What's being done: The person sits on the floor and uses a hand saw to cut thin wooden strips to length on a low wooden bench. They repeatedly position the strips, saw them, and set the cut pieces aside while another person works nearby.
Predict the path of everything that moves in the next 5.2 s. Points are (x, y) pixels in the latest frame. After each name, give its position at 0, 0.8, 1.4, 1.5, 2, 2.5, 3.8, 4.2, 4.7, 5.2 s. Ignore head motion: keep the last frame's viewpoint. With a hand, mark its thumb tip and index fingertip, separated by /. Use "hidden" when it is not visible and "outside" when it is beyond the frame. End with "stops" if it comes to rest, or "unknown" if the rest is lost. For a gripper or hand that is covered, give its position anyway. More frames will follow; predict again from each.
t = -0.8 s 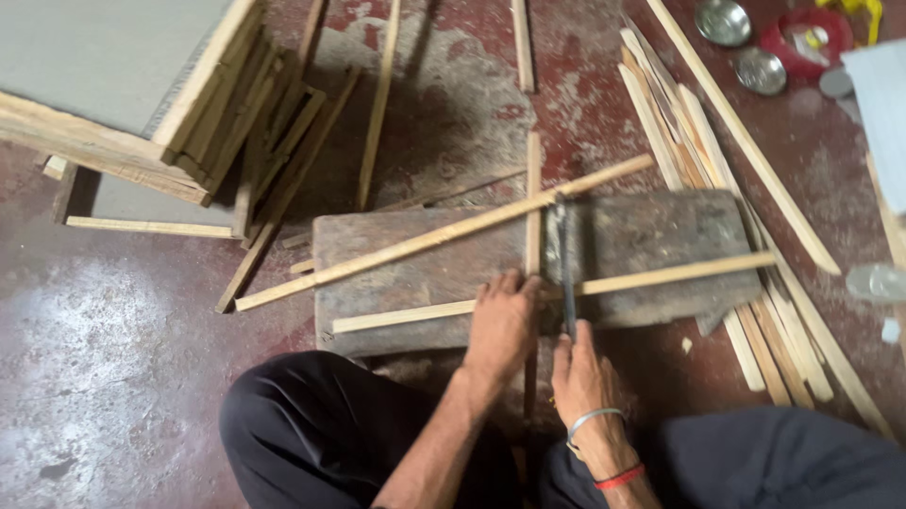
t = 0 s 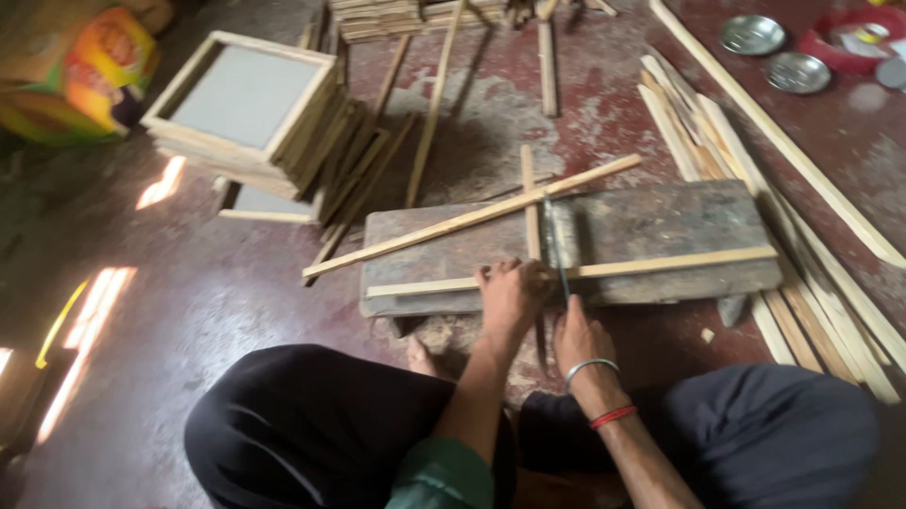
small hand saw: (559, 263) (568, 260) (567, 261) (566, 261) (562, 263) (562, 264) (569, 280) (567, 257) (560, 234) (566, 261)
thin pale wooden strip: (572, 271) (565, 272) (561, 271) (559, 271) (552, 271) (559, 273) stops
right hand: (559, 316)/(568, 306) (567, 315)/(580, 306) (561, 311)/(572, 310) (558, 313)/(571, 308) (565, 312)/(578, 307) (557, 327)/(571, 310) (569, 332)/(580, 323) (569, 316)/(578, 310) (566, 302)/(576, 285) (567, 318)/(579, 308)

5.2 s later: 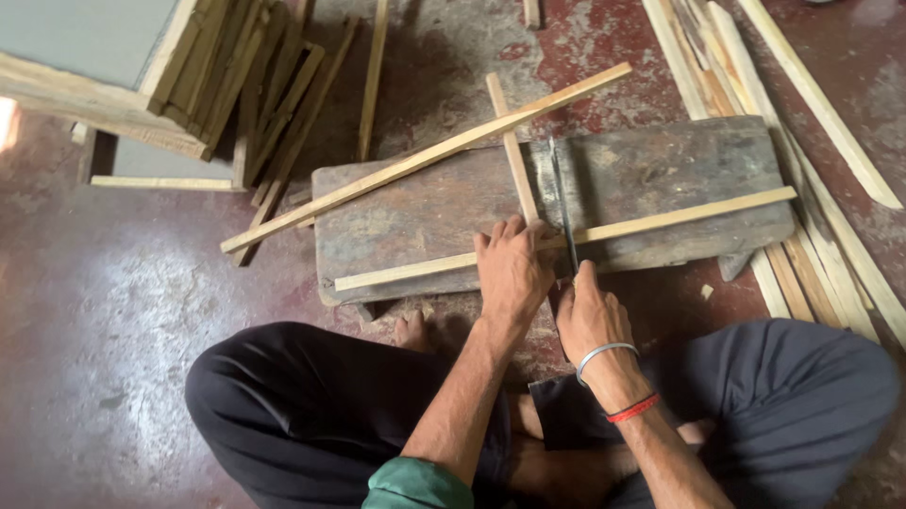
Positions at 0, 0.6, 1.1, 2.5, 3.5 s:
small hand saw: (566, 226) (569, 238) (566, 241) (550, 218) (557, 240)
thin pale wooden strip: (566, 239) (568, 240) (571, 252) (552, 222) (553, 226)
left hand: (548, 253)/(547, 234) (551, 259)/(547, 238) (547, 265)/(555, 246) (535, 239)/(533, 220) (534, 248)/(532, 220)
right hand: (569, 293)/(581, 280) (573, 316)/(584, 297) (571, 313)/(582, 295) (555, 287)/(565, 280) (559, 297)/(574, 294)

